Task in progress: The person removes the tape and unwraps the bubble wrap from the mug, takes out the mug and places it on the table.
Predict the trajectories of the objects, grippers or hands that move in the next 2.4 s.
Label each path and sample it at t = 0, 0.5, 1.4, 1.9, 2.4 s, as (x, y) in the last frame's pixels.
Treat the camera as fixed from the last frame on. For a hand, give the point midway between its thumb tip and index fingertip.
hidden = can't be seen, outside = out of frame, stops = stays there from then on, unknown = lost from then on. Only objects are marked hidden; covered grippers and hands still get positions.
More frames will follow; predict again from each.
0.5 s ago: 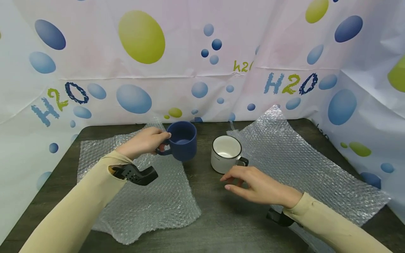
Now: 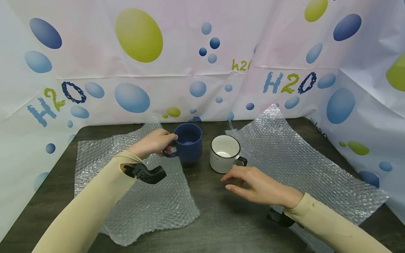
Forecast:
dark blue mug: (189, 143) (194, 148) (198, 152) (199, 154) hidden
left hand: (175, 142) (180, 147) (188, 153) (194, 159) unknown

